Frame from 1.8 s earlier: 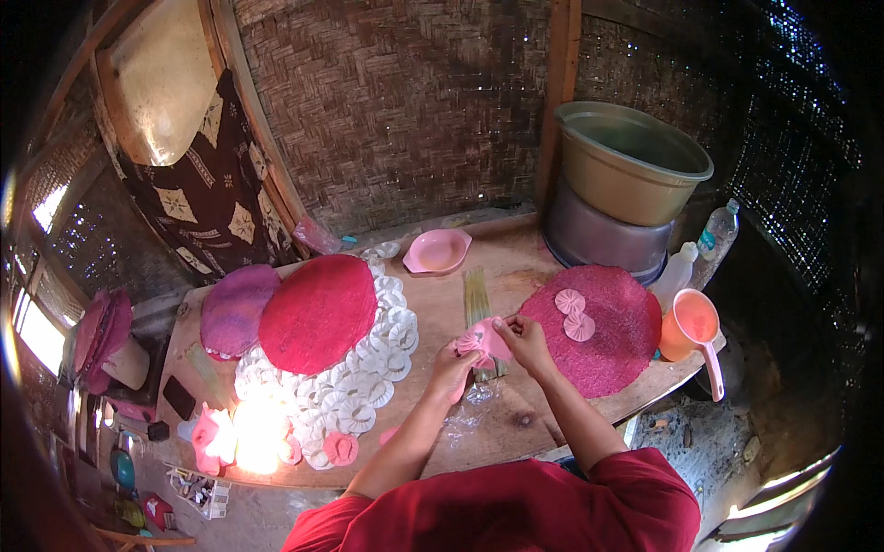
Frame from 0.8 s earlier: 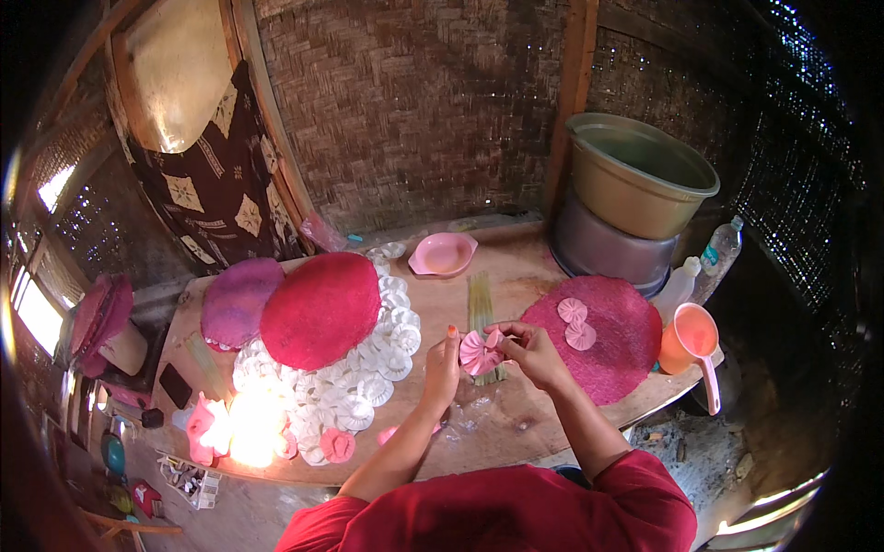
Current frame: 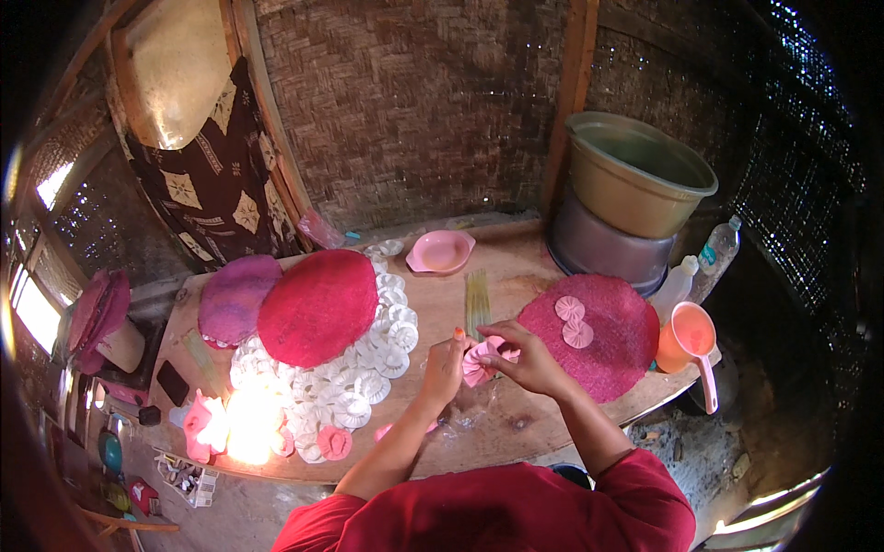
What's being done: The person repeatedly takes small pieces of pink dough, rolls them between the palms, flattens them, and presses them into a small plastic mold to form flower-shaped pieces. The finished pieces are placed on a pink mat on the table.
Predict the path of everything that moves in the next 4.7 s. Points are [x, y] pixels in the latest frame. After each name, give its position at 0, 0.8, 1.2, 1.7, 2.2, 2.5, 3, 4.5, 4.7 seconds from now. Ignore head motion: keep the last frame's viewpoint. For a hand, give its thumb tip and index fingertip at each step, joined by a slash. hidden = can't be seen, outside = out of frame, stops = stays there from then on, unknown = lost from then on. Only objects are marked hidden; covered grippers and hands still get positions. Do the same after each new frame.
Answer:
pleated pink dough flower: [479, 363] [492, 357] [589, 311] [598, 314] stops
piece of pink dough: [508, 353] [508, 353] [508, 353] [508, 353] [501, 341] [458, 373] hidden [400, 386] [386, 376]
clear plastic sheet: [464, 414] [464, 414] [464, 414] [464, 414] [464, 414] [464, 414] [464, 414] [464, 414] [451, 399]
left hand: [464, 333]/[478, 350] [480, 355]/[479, 344] [459, 363]/[458, 352] [444, 360]/[446, 351] [438, 351]/[459, 352] [431, 346]/[465, 344] [433, 358]/[471, 326] [381, 346]/[419, 338] [364, 347]/[395, 334]
right hand: [486, 354]/[489, 340] [514, 346]/[505, 344] [589, 310]/[586, 312] [608, 309]/[611, 311] [503, 342]/[506, 336] [455, 386]/[449, 366] [418, 434]/[390, 361] [446, 345]/[443, 332] [466, 362]/[471, 348]

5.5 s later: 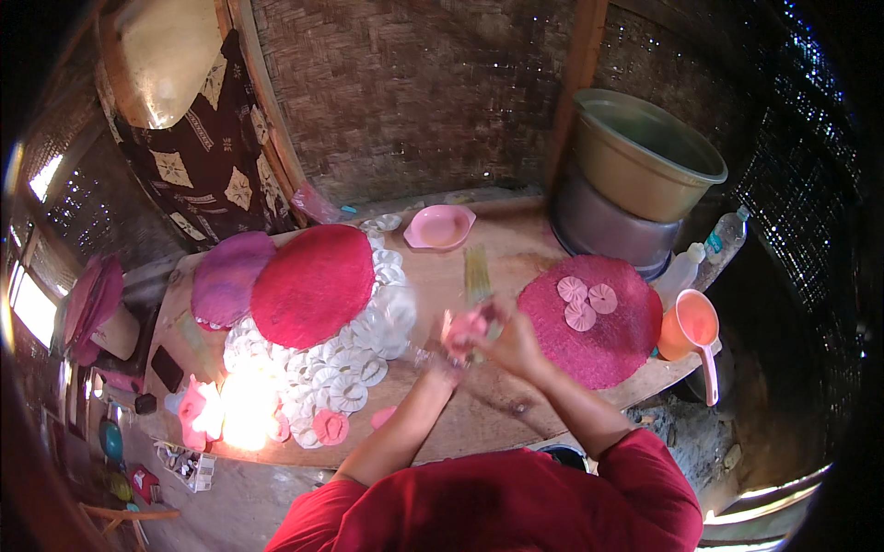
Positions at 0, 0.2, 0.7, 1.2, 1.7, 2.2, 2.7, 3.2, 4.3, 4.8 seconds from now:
piece of pink dough: [470, 328] [485, 305] [486, 313] [484, 262] [487, 321] [486, 294] [482, 259] [542, 291] [456, 311] [468, 317]
clear plastic sheet: [439, 352] [469, 303] [447, 331] [450, 270] [454, 336] [459, 300] [460, 232] [481, 345] [479, 412] [479, 412]
left hand: [457, 323]/[477, 313] [503, 367]/[495, 338] [512, 384]/[494, 355] [514, 387]/[493, 356] [511, 396]/[493, 368] [512, 405]/[494, 376] [498, 376]/[484, 350] [473, 336]/[463, 329] [436, 305]/[449, 302] [412, 303]/[448, 300]
right hand: [462, 336]/[471, 315] [480, 309]/[486, 304] [482, 339]/[493, 299] [477, 278]/[490, 251] [478, 340]/[484, 318] [476, 303]/[489, 277] [467, 256]/[479, 236] [533, 294]/[542, 287] [492, 309]/[490, 307] [494, 303]/[481, 305]

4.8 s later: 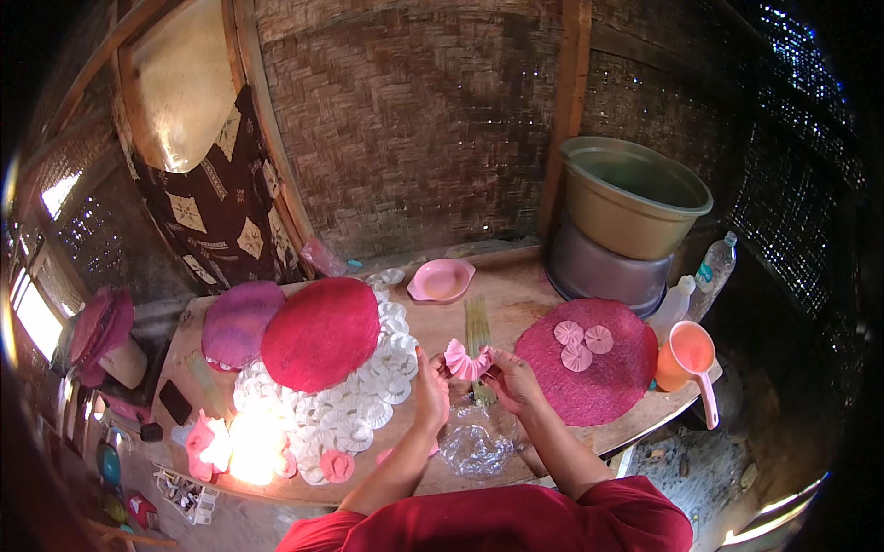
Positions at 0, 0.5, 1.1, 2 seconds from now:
piece of pink dough: [467, 363] [478, 380] [486, 374] [478, 373]
left hand: [415, 351]/[449, 348] [436, 347]/[473, 366] [476, 365]/[478, 353] [473, 363]/[464, 339]
right hand: [493, 349]/[480, 351] [483, 364]/[481, 357] [495, 361]/[496, 349] [493, 367]/[491, 349]

